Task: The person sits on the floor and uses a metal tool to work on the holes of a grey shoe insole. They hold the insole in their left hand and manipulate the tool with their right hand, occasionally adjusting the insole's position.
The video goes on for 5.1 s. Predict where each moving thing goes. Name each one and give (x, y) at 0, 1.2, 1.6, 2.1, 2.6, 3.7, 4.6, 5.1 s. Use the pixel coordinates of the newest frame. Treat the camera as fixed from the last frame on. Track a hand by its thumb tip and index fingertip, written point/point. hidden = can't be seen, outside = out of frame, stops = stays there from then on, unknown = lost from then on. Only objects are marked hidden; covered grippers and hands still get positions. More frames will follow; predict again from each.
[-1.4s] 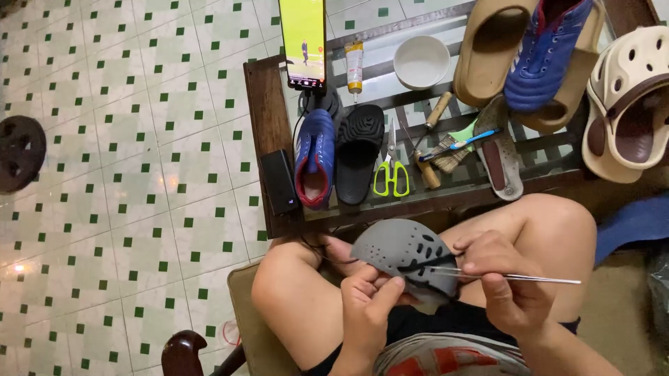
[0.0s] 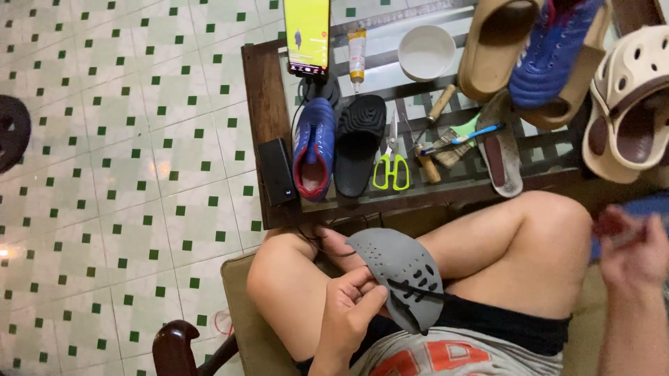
grey perforated insole with black strap: (401, 276) (411, 268) (411, 277) (415, 284) (417, 285) (389, 242) stops
long metal tweezers: (625, 236) (490, 263) (479, 274) (483, 280) (483, 282) (501, 276) (470, 277) (467, 282)
left hand: (385, 288)/(394, 292) (394, 276)/(405, 278) (395, 285)/(409, 283) (397, 290)/(413, 288) (398, 290)/(412, 293) (388, 266)/(395, 270) (404, 272)/(404, 257) (403, 273)/(401, 255)
right hand: (654, 215)/(618, 212) (484, 277)/(455, 272) (471, 288)/(443, 285) (474, 296)/(445, 292) (472, 297)/(443, 293) (485, 279)/(483, 259) (454, 276)/(437, 263) (452, 278)/(435, 268)

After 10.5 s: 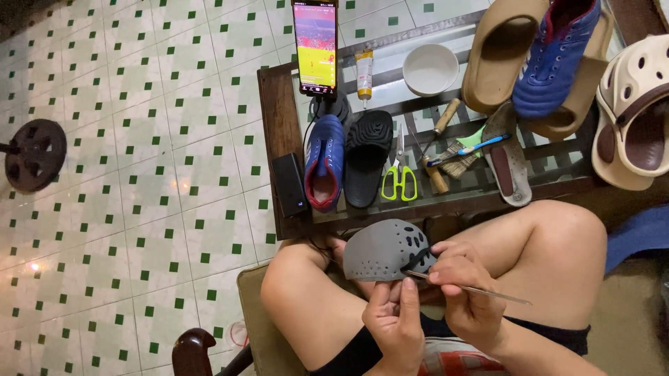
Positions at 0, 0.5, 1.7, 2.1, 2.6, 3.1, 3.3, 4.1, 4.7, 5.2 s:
long metal tweezers: (467, 288) (474, 281) (475, 279) (471, 282) (468, 287) (475, 280) (473, 283) (460, 265) (468, 260) (467, 266)
left hand: (410, 283)/(414, 276) (410, 281)/(412, 270) (410, 280)/(413, 271) (408, 281)/(408, 263) (409, 282)/(411, 272) (410, 279)/(411, 265) (409, 280)/(408, 262) (407, 274)/(408, 261) (410, 273)/(416, 266) (413, 274)/(418, 266)
right hand: (448, 288)/(433, 279) (460, 283)/(442, 272) (459, 279)/(442, 269) (455, 282)/(439, 274) (446, 285)/(431, 277) (461, 279)/(444, 272) (457, 283)/(439, 273) (438, 271)/(426, 267) (456, 263)/(439, 258) (450, 266)/(437, 265)

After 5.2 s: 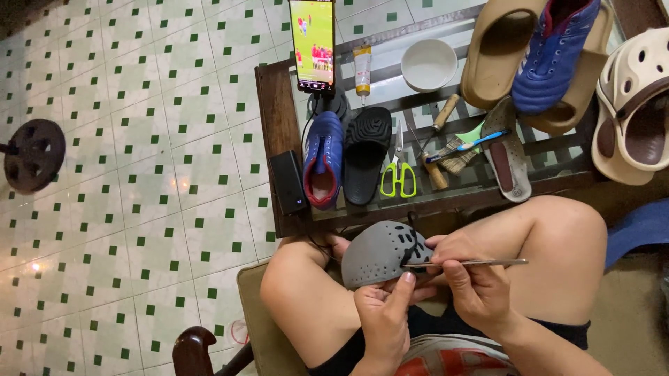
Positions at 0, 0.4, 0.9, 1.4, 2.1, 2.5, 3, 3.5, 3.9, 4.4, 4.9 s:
long metal tweezers: (465, 263) (464, 271) (470, 266) (466, 266) (472, 264) (468, 266) (465, 269) (471, 267) (468, 273) (471, 270) (466, 278)
left hand: (412, 272)/(417, 264) (412, 274)/(423, 274) (413, 273)/(422, 270) (412, 270)/(419, 269) (414, 272)/(423, 273) (411, 272)/(421, 270) (410, 273)/(422, 271) (410, 272)/(420, 270) (411, 271)/(422, 272) (413, 273)/(424, 276) (413, 275)/(419, 271)
right hand: (448, 263)/(435, 262) (444, 273)/(431, 268) (457, 268)/(441, 259) (449, 269)/(434, 261) (461, 267)/(445, 258) (453, 267)/(439, 260) (446, 270)/(433, 265) (455, 269)/(442, 264) (451, 274)/(436, 267) (456, 274)/(440, 265) (447, 278)/(432, 270)

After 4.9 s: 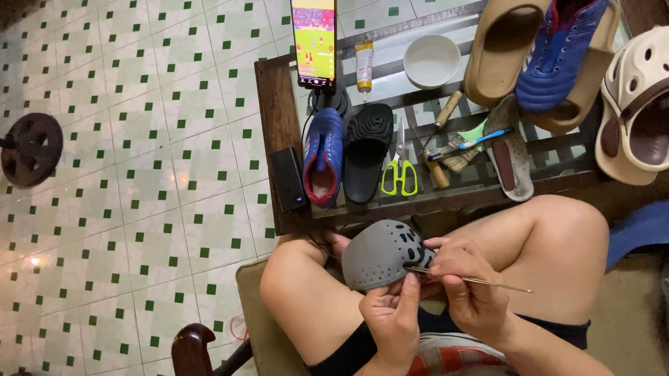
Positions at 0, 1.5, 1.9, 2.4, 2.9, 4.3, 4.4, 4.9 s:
long metal tweezers: (469, 280) (465, 285) (478, 279) (474, 280) (469, 281) (463, 284) (474, 284) (499, 224)
left hand: (414, 275)/(420, 271) (410, 275)/(416, 271) (410, 274)/(414, 267) (411, 274)/(416, 269) (412, 272)/(415, 268) (411, 275)/(416, 270) (409, 271)/(416, 273) (406, 281)/(408, 280)
right hand: (450, 280)/(434, 271) (444, 283)/(427, 274) (463, 281)/(447, 267) (459, 280)/(443, 272) (451, 280)/(435, 270) (441, 281)/(426, 271) (458, 283)/(443, 272) (499, 221)/(476, 228)

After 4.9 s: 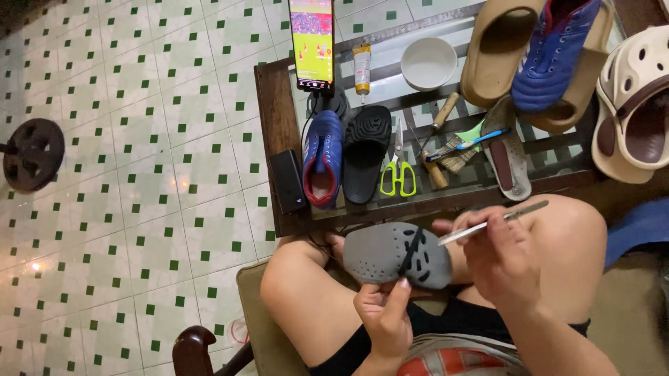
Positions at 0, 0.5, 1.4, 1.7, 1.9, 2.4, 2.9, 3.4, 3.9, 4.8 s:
grey perforated insole with black strap: (396, 255) (393, 257) (377, 238) (382, 239) (380, 240) (380, 240) (381, 240) (386, 243) stops
long metal tweezers: (493, 221) (462, 214) (458, 283) (451, 285) (449, 286) (451, 285) stops
left hand: (404, 280)/(406, 279) (383, 277)/(383, 272) (384, 264)/(390, 258) (393, 269)/(398, 264) (391, 267)/(400, 266) (394, 267)/(400, 260) (395, 268)/(402, 264) stops
right hand: (493, 218)/(472, 226) (467, 202)/(452, 217) (439, 284)/(427, 271) (434, 281)/(423, 268) (433, 282)/(424, 269) (430, 281)/(424, 263) (431, 279)/(421, 265) (429, 279)/(421, 267) (433, 274)/(427, 261) (432, 278)/(424, 266)

